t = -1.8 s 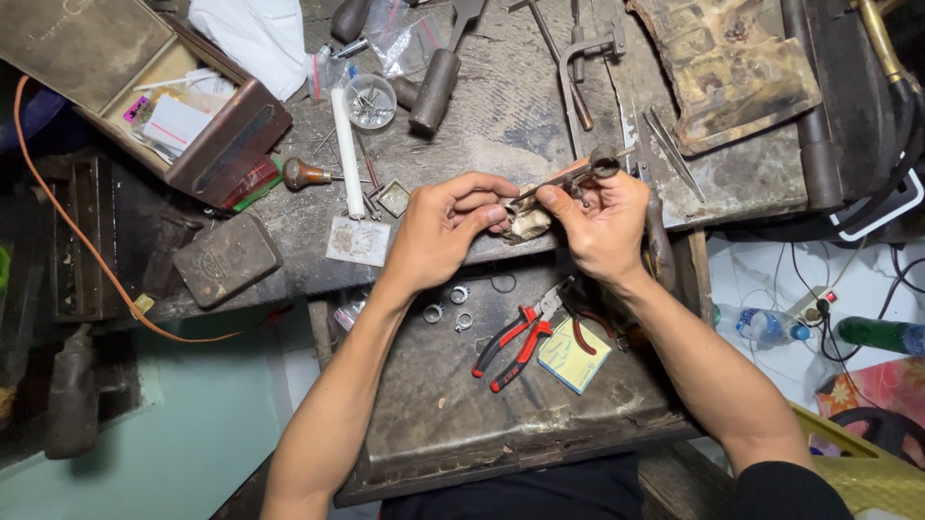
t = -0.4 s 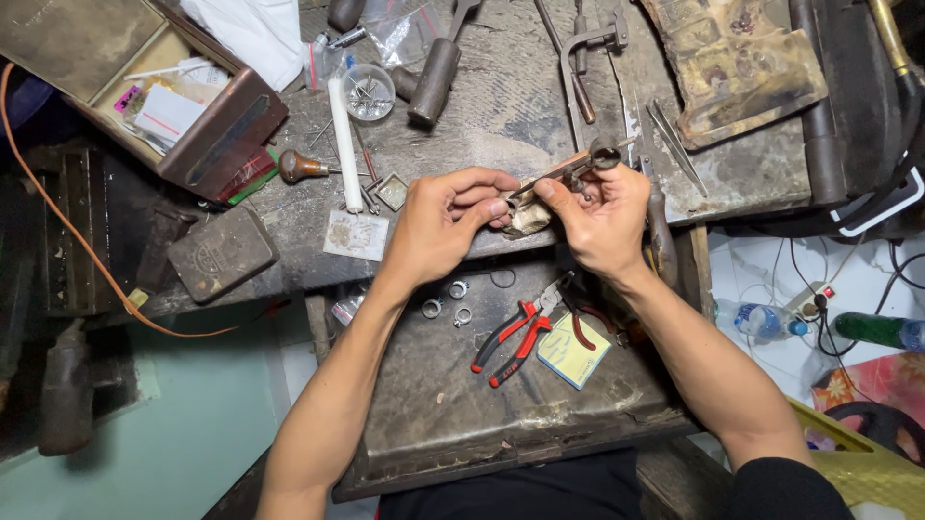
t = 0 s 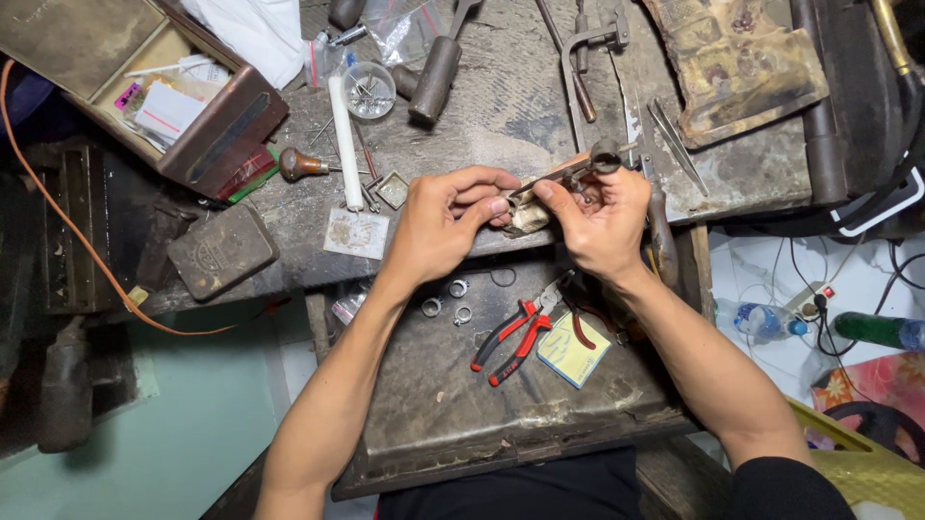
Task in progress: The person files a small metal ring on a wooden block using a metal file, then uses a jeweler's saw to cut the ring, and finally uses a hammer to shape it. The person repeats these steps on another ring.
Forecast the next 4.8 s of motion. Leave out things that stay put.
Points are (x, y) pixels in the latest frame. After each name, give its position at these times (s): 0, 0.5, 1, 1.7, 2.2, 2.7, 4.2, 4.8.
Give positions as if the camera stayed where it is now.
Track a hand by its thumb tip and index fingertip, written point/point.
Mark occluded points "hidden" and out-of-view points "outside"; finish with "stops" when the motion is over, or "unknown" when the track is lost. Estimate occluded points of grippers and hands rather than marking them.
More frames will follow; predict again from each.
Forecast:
small silver ring: (507, 204) (507, 201) (505, 202) (502, 197) (499, 207) (498, 188) (508, 169) (509, 170)
metal hand file: (562, 172) (561, 172) (559, 176) (576, 148) hidden hidden hidden hidden
jeweler's saw with wooden handle: (607, 136) (607, 136) (607, 136) (607, 136) (607, 136) (607, 136) (518, 201) (513, 209)
left hand: (501, 203)/(513, 182) (501, 203)/(512, 185) (498, 205)/(511, 188) (503, 215)/(507, 180) (500, 215)/(496, 198) (501, 198)/(503, 174) (504, 179)/(499, 169) (503, 180)/(499, 173)
right hand: (547, 181)/(555, 180) (547, 178)/(556, 183) (540, 178)/(553, 184) (570, 145)/(572, 138) (590, 162)/(616, 112) (643, 206)/(664, 165) (538, 271)/(532, 244) (534, 269)/(528, 238)

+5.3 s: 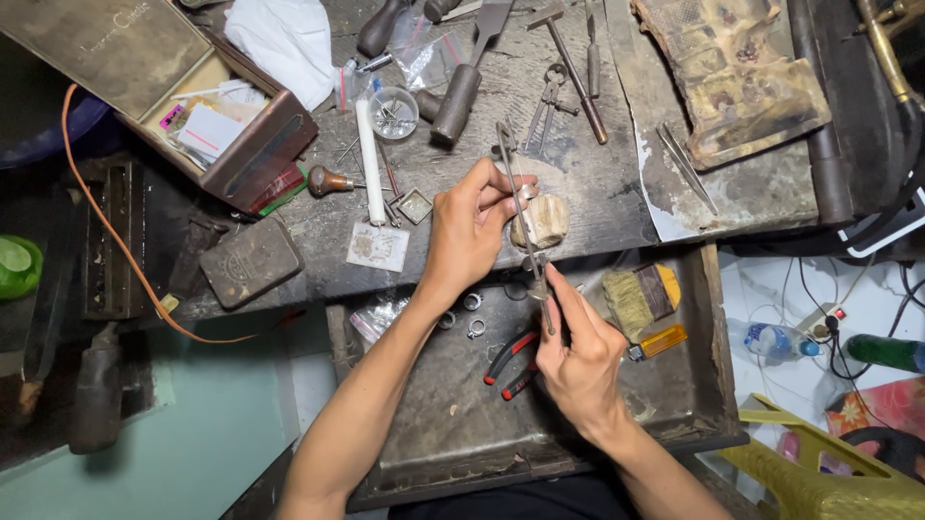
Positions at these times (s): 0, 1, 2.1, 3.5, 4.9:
jeweler's saw with wooden handle: (529, 238) (535, 223) (602, 246) (592, 233) (546, 225)
left hand: (516, 201)/(508, 199) (523, 200)/(519, 189) (525, 199)/(528, 184) (530, 202)/(526, 153) (532, 199)/(525, 197)
right hand: (554, 303)/(551, 270) (553, 294)/(549, 266) (581, 319)/(578, 322) (579, 297)/(580, 268) (559, 296)/(558, 272)

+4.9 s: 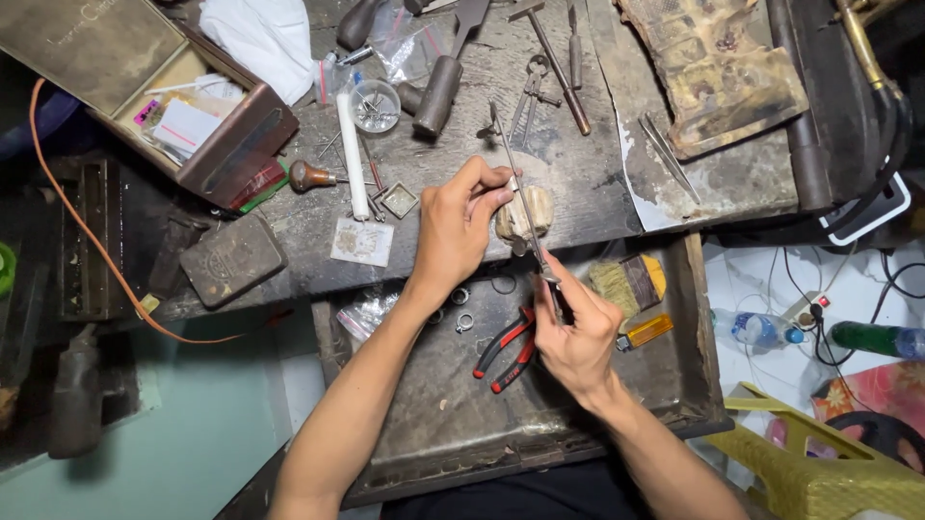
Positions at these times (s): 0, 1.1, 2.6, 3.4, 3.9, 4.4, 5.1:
jeweler's saw with wooden handle: (528, 217) (507, 229) (564, 232) (534, 216) (538, 216) (523, 215) (516, 226)
left hand: (513, 191)/(506, 189) (513, 193)/(511, 182) (508, 190)/(517, 162) (511, 191)/(510, 171) (512, 192)/(509, 183) (512, 189)/(506, 187) (507, 191)/(501, 192)
right hand: (542, 288)/(541, 264) (539, 285)/(535, 260) (560, 294)/(561, 271) (544, 292)/(546, 267) (539, 281)/(532, 273) (539, 290)/(539, 265) (535, 289)/(531, 257)

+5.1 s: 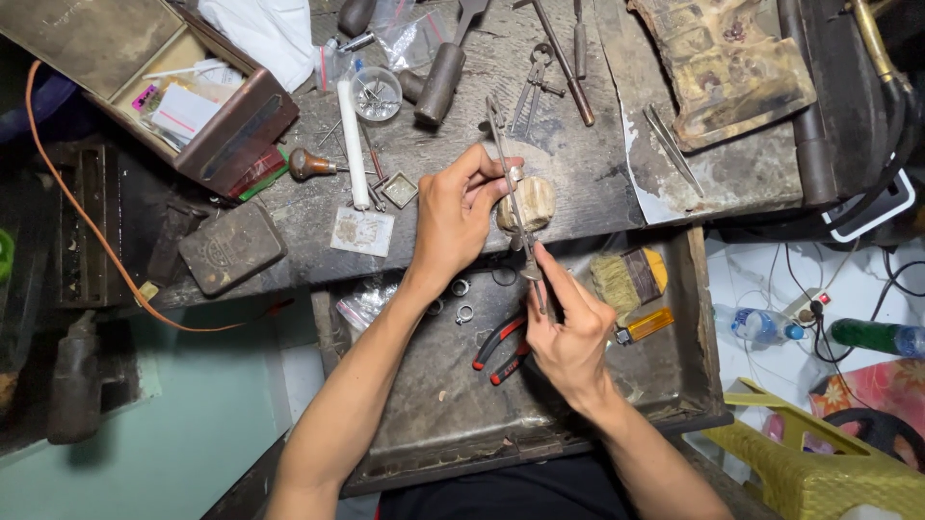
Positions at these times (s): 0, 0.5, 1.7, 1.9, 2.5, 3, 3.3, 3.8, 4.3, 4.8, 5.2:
jeweler's saw with wooden handle: (519, 217) (520, 231) (524, 203) (525, 206) (530, 239) (622, 138) (608, 100) (604, 102) (591, 135) (527, 200) (526, 200)
left hand: (510, 181)/(504, 182) (510, 180)/(502, 182) (511, 179)/(504, 178) (511, 180)/(504, 177) (511, 182)/(503, 179) (509, 178)/(511, 146) (513, 186)/(512, 152) (518, 188)/(517, 155) (514, 185)/(512, 156) (512, 185)/(507, 171) (513, 185)/(506, 178)
right hand: (537, 280)/(534, 248) (538, 294)/(534, 261) (539, 276)/(535, 248) (540, 276)/(534, 246) (544, 307)/(541, 282) (550, 229)/(565, 224) (530, 185)/(547, 154) (526, 187)/(542, 162) (562, 202)/(544, 206) (545, 271)/(541, 239) (541, 267)/(537, 240)

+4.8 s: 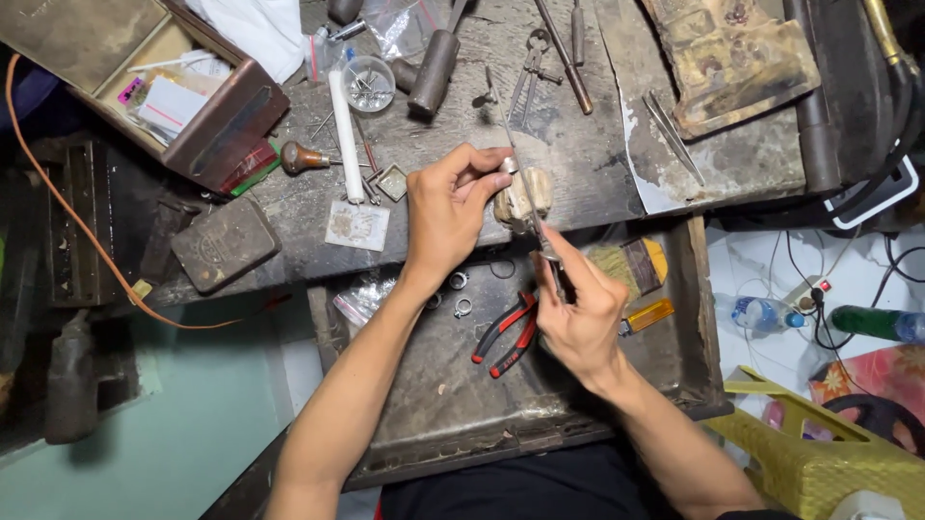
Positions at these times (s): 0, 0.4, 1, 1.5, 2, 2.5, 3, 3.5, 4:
small silver ring: (509, 166) (509, 165) (510, 165) (508, 165) (510, 164) (502, 158) (507, 166) (529, 218) (537, 227)
jeweler's saw with wooden handle: (526, 191) (525, 191) (523, 193) (526, 209) (588, 214) (604, 147) stops
left hand: (510, 175)/(505, 161) (511, 175)/(504, 168) (508, 175)/(501, 171) (509, 175)/(500, 170) (508, 172)/(505, 161) (507, 172)/(506, 134) (507, 177)/(494, 119) (529, 229)/(523, 208) (521, 230)/(528, 213)
right hand: (545, 262)/(540, 231) (541, 258)/(536, 232) (541, 262)/(534, 234) (545, 280)/(540, 253) (569, 283)/(579, 253) (623, 198)/(635, 179) (630, 192)/(650, 175) (530, 228)/(539, 204) (541, 235)/(554, 220)

